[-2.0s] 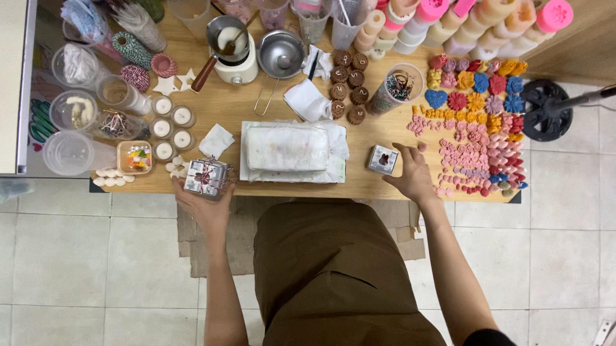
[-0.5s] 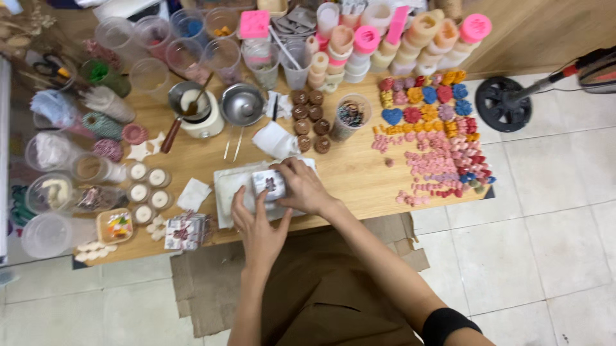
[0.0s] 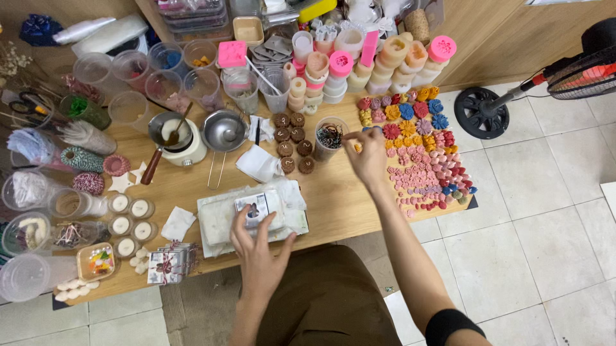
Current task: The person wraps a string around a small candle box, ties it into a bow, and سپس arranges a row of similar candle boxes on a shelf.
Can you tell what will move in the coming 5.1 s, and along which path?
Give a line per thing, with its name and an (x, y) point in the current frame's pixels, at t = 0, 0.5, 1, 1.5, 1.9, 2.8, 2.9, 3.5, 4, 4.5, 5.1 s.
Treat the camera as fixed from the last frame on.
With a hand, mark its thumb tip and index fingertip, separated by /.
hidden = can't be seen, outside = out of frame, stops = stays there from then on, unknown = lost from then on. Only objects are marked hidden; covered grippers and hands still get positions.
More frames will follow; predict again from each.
red and white striped string: hidden hidden (335, 122) (347, 114) (383, 93) (330, 176) (322, 183) (309, 199) (331, 161) (353, 168) (351, 167)
left hand: (296, 235)/(271, 214) (311, 235)/(297, 213) (311, 225)/(301, 205) (355, 126)/(352, 118) (323, 116)/(328, 131) (225, 234)/(235, 238) (208, 241)/(218, 253) (302, 216)/(307, 195) (320, 200)/(318, 217) (308, 210)/(319, 226) (265, 183)/(277, 194)
right hand: (343, 141)/(346, 137) (328, 139)/(332, 131) (337, 119)/(342, 115) (354, 108)/(352, 107) (478, 60)/(472, 68) (433, 85)/(433, 99) (423, 93)/(420, 106) (310, 184)/(311, 188) (354, 106)/(349, 123) (423, 78)/(419, 94) (406, 113)/(404, 121)

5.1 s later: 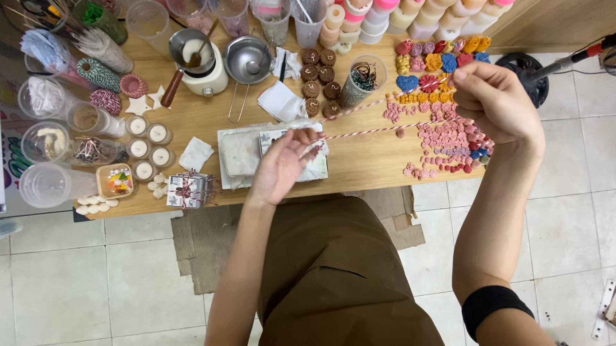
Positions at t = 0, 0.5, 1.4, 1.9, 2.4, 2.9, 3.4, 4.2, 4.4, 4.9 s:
red and white striped string: (387, 128) (350, 105) (374, 113) (377, 140) (378, 136) (378, 137) (381, 137) (337, 156) (337, 156) (328, 147)
left hand: (291, 133)/(302, 147) (228, 112)/(232, 131) (350, 158)/(359, 175) (293, 157)/(293, 173) (280, 168)/(288, 178) (279, 177)/(287, 187) (279, 180)/(281, 191) (236, 193)/(244, 200) (234, 197)/(239, 205) (254, 204)/(256, 207)
right hand: (461, 73)/(456, 83) (450, 91)/(448, 95) (454, 11)/(447, 25) (494, 61)/(474, 81) (480, 75)/(477, 92) (482, 81)/(485, 93) (504, 75)/(501, 91) (429, 102)/(435, 115) (425, 95)/(427, 104) (384, 83)/(386, 91)

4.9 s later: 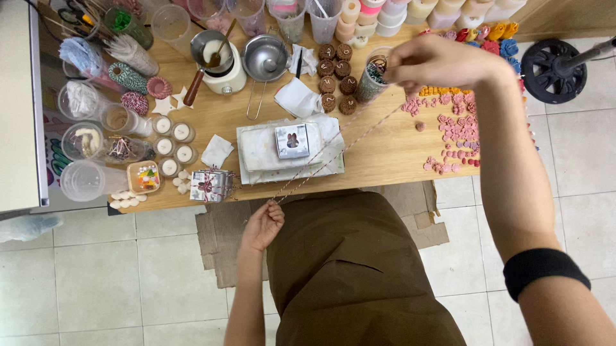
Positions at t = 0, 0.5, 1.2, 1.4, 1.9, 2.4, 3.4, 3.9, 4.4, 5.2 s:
small white patterned candle box: (293, 141) (293, 141) (293, 141) (293, 141) (293, 141) (290, 141) (299, 157) (305, 165) (310, 162) (308, 138)
red and white striped string: (339, 144) (298, 170) (303, 175) (305, 174) (304, 173) (294, 144) (308, 151) (314, 159) (315, 156) (309, 159)
left hand: (268, 202)/(269, 204) (271, 205)/(276, 207) (271, 134)/(264, 127) (272, 137)/(265, 128) (271, 131)/(263, 122) (269, 130)/(257, 122) (297, 152)/(306, 147) (309, 166)/(314, 157) (311, 164)/(316, 155) (308, 142)/(313, 137)
right hand: (391, 78)/(394, 86) (290, 145)/(297, 141) (308, 133)/(310, 129) (318, 136)/(319, 131) (315, 157)/(311, 118) (304, 166)/(300, 118) (324, 174)/(297, 132) (333, 181)/(301, 141) (335, 180)/(307, 130) (316, 168)/(312, 161)

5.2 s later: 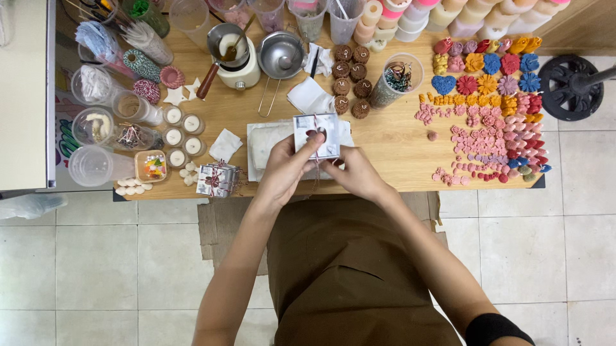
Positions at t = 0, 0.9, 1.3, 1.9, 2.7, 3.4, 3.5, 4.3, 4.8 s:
small white patterned candle box: (317, 136) (296, 131) (306, 138) (312, 147) (313, 159) (319, 161) (318, 161) (318, 153) (315, 161)
left hand: (317, 140)/(322, 134) (298, 133)/(301, 129) (304, 139)/(308, 136) (312, 147)/(316, 145) (314, 160)/(314, 160) (307, 168)/(319, 163) (315, 179)/(317, 157) (318, 177)/(311, 156) (293, 150)/(304, 147)
right hand: (324, 166)/(320, 158) (318, 184)/(321, 181) (320, 170)/(316, 142) (315, 177)/(309, 161) (336, 140)/(329, 154) (330, 156)/(328, 156) (330, 155)/(327, 155) (330, 151)/(331, 152) (325, 159)/(326, 158)

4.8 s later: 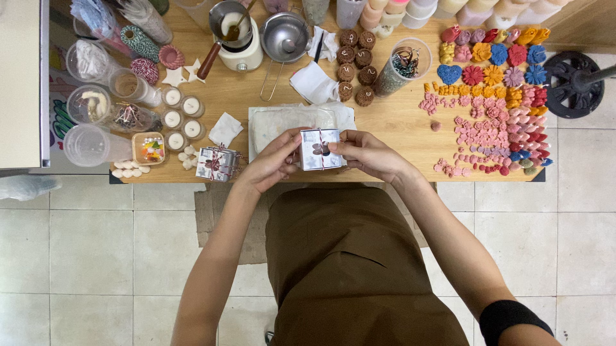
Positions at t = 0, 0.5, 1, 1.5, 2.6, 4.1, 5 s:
small white patterned candle box: (321, 149) (308, 133) (306, 127) (308, 128) (309, 131) (310, 141) (310, 141)
red and white striped string: (321, 149) (309, 132) (308, 128) (308, 128) (307, 129) (326, 130) (324, 139)
left hand: (299, 137)/(309, 135) (294, 128)/(293, 116) (295, 123)/(290, 109) (298, 126)/(296, 113) (281, 111)/(285, 104) (277, 100)/(289, 82) (294, 92)/(294, 83)
right hand: (331, 147)/(331, 146) (318, 132)/(327, 131) (332, 122)/(335, 122) (330, 118)/(335, 119) (320, 148)/(314, 114) (353, 92)/(343, 81) (346, 80)/(325, 85)

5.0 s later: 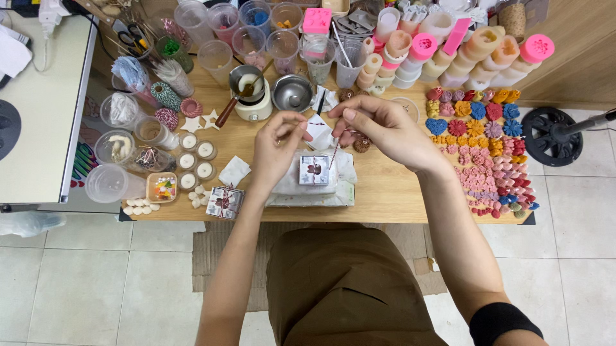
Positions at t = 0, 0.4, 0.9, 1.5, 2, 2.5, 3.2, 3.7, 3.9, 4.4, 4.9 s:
red and white striped string: (329, 161) (320, 146) (324, 144) (328, 140) (326, 142) (323, 144) (319, 162) (316, 169) stops
left hand: (304, 124)/(304, 117) (328, 146)/(327, 135) (320, 141)/(324, 137) (327, 140)/(332, 136) (322, 138)/(315, 135) (322, 142)/(315, 140) (283, 197)/(278, 198) (271, 216)/(268, 217) (270, 218)/(267, 220) (281, 227)/(271, 221) (338, 178)/(291, 162)
right hand: (348, 112)/(331, 116) (329, 102)/(313, 106) (330, 123)/(324, 108) (335, 122)/(332, 129) (338, 138)/(335, 138) (329, 144)/(321, 137) (369, 125)/(366, 128) (366, 122)/(362, 122) (361, 117)/(356, 118) (352, 124)/(350, 119) (329, 163)/(315, 147)

